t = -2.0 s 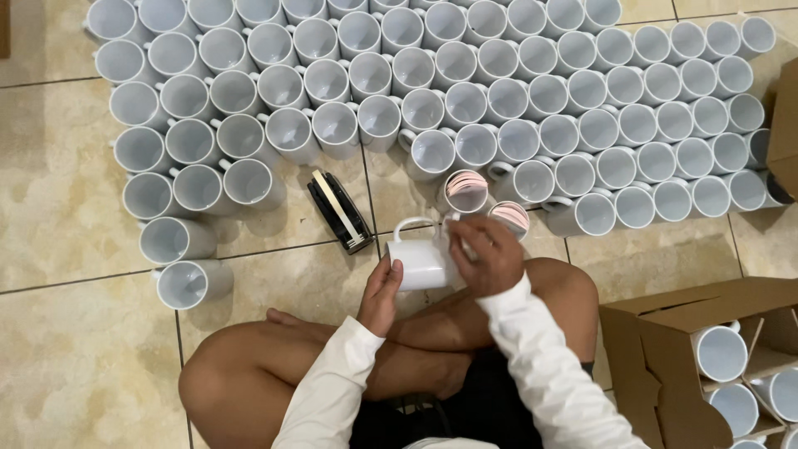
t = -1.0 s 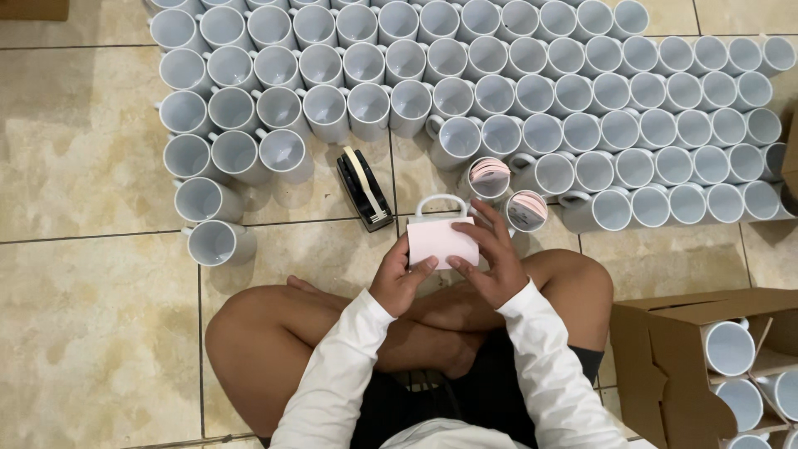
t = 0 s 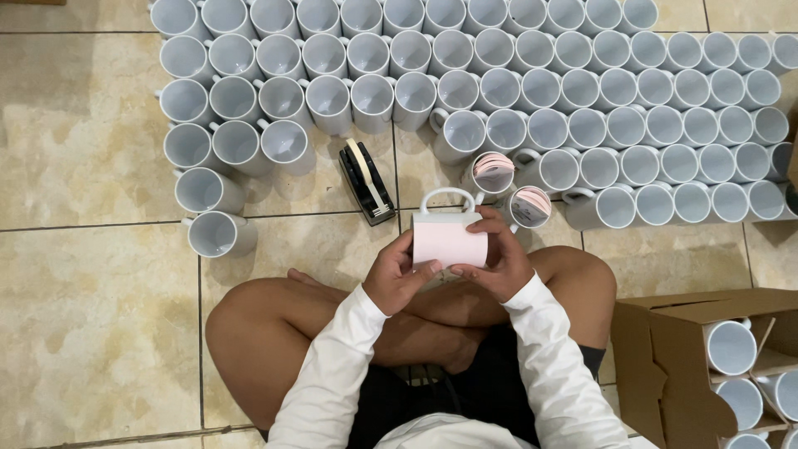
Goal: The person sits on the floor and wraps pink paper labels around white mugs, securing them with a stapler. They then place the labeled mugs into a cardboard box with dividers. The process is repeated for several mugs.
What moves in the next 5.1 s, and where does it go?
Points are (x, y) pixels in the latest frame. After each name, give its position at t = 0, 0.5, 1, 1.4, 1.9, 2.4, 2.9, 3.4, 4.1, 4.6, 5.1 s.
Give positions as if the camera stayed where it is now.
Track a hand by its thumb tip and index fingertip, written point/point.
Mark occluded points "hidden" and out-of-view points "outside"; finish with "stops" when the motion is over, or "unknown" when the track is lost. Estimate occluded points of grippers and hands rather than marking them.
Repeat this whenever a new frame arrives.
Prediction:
white ceramic mug: (449, 234) (452, 239) (449, 244) (447, 245) (439, 245) (288, 225) (301, 230) (304, 231) (339, 242) (345, 246) (345, 250)
pink paper label: (449, 244) (455, 249) (449, 253) (448, 253) (439, 253) (292, 231) (304, 234) (306, 237) (343, 254) (348, 260) (348, 264)
left hand: (440, 266)/(440, 243) (443, 279)/(421, 213) (435, 281)/(422, 232) (435, 283)/(422, 232) (427, 282)/(409, 230) (305, 266)/(243, 226) (313, 263)/(265, 231) (319, 264)/(270, 227) (352, 282)/(319, 240) (351, 283)/(329, 246) (352, 285)/(332, 251)
right hand: (455, 271)/(473, 234) (460, 277)/(482, 238) (457, 282)/(473, 238) (456, 284)/(471, 238) (453, 286)/(463, 232) (386, 208)/(391, 200) (383, 205)/(384, 205) (389, 223)/(405, 216) (367, 224)/(367, 219) (346, 235)/(353, 216) (347, 243)/(356, 209)

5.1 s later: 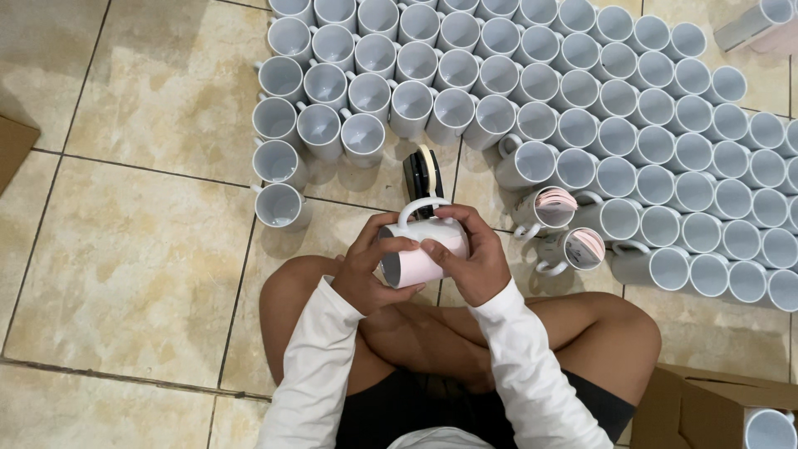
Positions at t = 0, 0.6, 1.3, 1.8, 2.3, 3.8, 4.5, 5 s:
white ceramic mug: (420, 249) (383, 219) (381, 217) (380, 218) (395, 219) (386, 213) (426, 229) (479, 245)
pink paper label: (420, 263) (385, 224) (383, 223) (382, 223) (397, 224) (387, 214) (426, 216) hidden
left hand: (419, 285)/(412, 248) (386, 255)/(353, 212) (386, 254)/(350, 209) (384, 253)/(349, 210) (397, 253)/(361, 210) (387, 245)/(352, 200) (401, 230)/(410, 219) (462, 256)/(455, 267)
right hand: (424, 244)/(437, 213) (438, 220)/(446, 211) (442, 228)/(457, 220) (447, 239)/(465, 232) (409, 256)/(448, 256) (403, 245)/(423, 211) (434, 248)/(459, 222) (504, 251)/(497, 256)

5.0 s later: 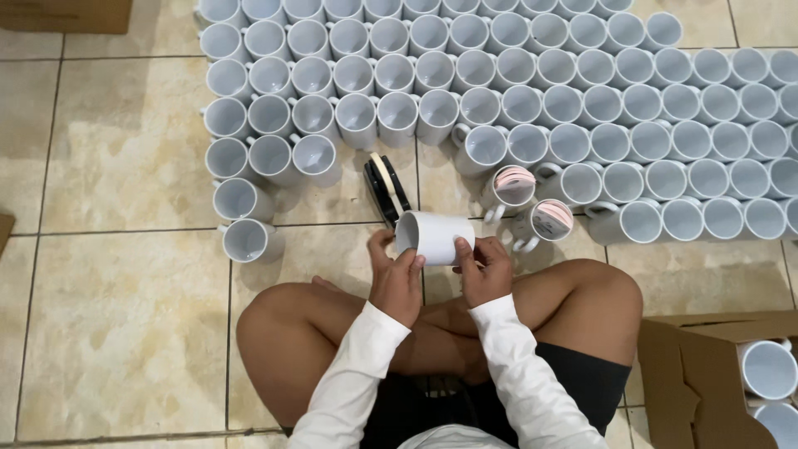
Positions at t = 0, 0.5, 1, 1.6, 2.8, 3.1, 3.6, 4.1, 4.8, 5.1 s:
white ceramic mug: (436, 238) (515, 248) (514, 240) (504, 238) (420, 237) (419, 240) (426, 243) (424, 253) stops
pink paper label: hidden hidden hidden (557, 218) (420, 237) (420, 241) (427, 247) (428, 256) stops
left hand: (419, 252)/(416, 265) (508, 247)/(506, 245) (510, 235)/(506, 234) (500, 235)/(497, 229) (407, 249)/(410, 228) (410, 259)/(410, 235) (417, 268)/(415, 250) (421, 292)/(399, 218) (415, 289)/(397, 234) (417, 290)/(399, 235)
right hand: (462, 239)/(460, 245) (563, 224)/(570, 222) (560, 222)/(564, 216) (571, 217)/(574, 216) (430, 253)/(431, 221) (431, 261)/(433, 223) (438, 266)/(443, 230) (440, 278)/(443, 238) stops

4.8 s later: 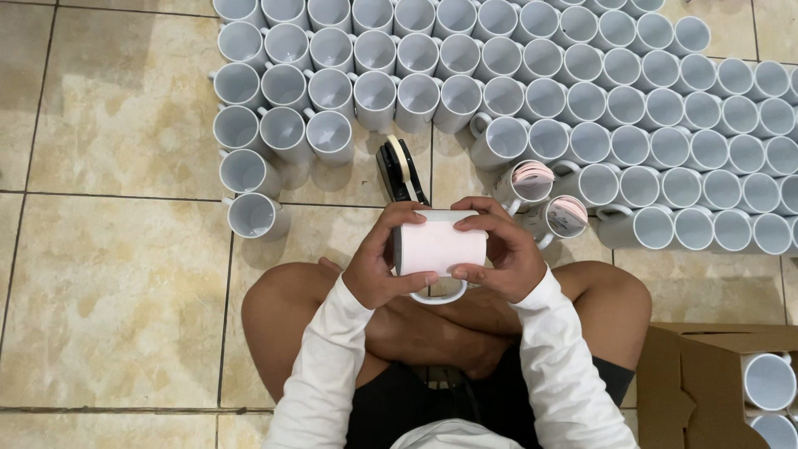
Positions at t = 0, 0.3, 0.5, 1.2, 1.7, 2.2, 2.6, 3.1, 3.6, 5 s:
white ceramic mug: (440, 244) (441, 245) (441, 246) (378, 222) (358, 216) (358, 215) (362, 218) (413, 238) (417, 248) (361, 211)
pink paper label: (443, 248) (444, 250) (443, 249) (379, 223) (360, 218) (360, 217) (364, 221) (419, 246) (422, 258) (364, 213)
left hand: (433, 280)/(420, 221) (435, 281)/(421, 222) (434, 281)/(418, 222) (385, 253)/(345, 210) (369, 244)/(326, 209) (368, 242)/(325, 207) (374, 245)/(332, 210) (418, 276)/(397, 230) (430, 281)/(418, 241) (374, 235)/(330, 207)
right hand: (454, 272)/(459, 229) (457, 273)/(461, 230) (455, 275)/(460, 231) (441, 199)/(445, 185) (419, 210)/(421, 207) (422, 217)/(429, 209) (428, 223)/(441, 215) (482, 209)/(484, 204) (432, 239)/(433, 233) (417, 209)/(422, 203)

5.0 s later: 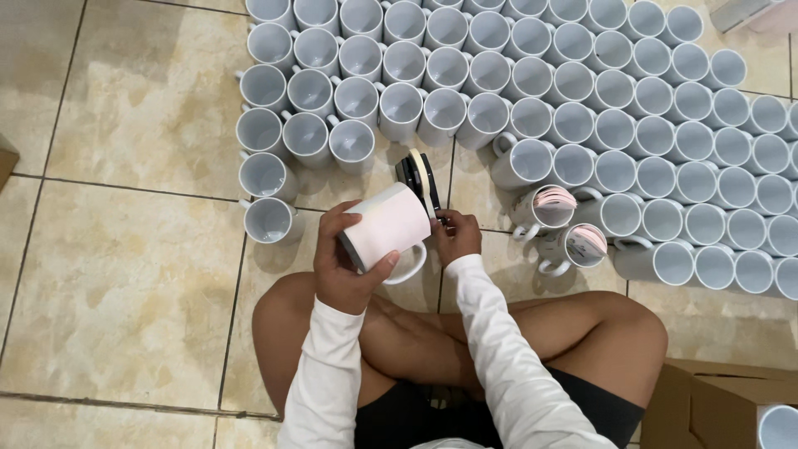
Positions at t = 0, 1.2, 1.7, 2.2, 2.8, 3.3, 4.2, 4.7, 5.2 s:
white ceramic mug: (385, 227) (390, 227) (425, 243) (424, 245) (424, 246) (419, 247) (438, 259) (478, 298) (736, 377)
pink paper label: (388, 229) (391, 230) (427, 244) (426, 245) (425, 247) (419, 247) (447, 257) hidden hidden
left hand: (396, 252)/(355, 221) (399, 255)/(356, 217) (437, 276)/(396, 233) (437, 279)/(394, 234) (435, 280)/(391, 236) (431, 280)/(386, 238) (451, 285)/(425, 240) (483, 312)/(487, 259) (736, 423)/(763, 342)
right hand: (433, 221)/(438, 214) (458, 242)/(487, 238) (441, 272)/(482, 271) (440, 271)/(481, 269) (437, 272)/(482, 264) (432, 269)/(479, 261) (456, 281)/(481, 237) (473, 282)/(480, 259) (709, 348)/(714, 329)

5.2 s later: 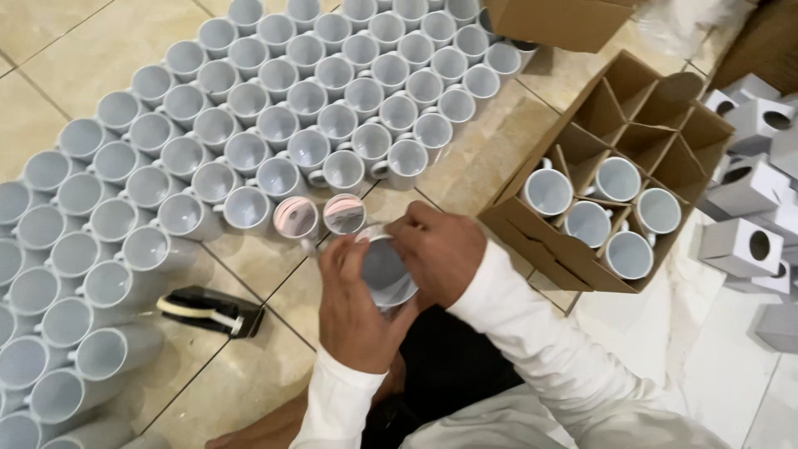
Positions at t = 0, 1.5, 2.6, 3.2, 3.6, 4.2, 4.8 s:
white ceramic mug: (387, 269) (595, 139) (579, 151) (579, 151) hidden hidden hidden
left hand: (430, 286)/(363, 240) (586, 177)/(555, 164) (549, 177)/(532, 171) (332, 261)/(328, 257) (220, 363)/(210, 362) outside outside/(152, 438)
right hand: (399, 242)/(387, 228) (603, 113)/(593, 113) (595, 137)/(590, 128) (373, 214)/(367, 209) (226, 350)/(220, 349) (148, 430)/(141, 432) (170, 404)/(158, 402)

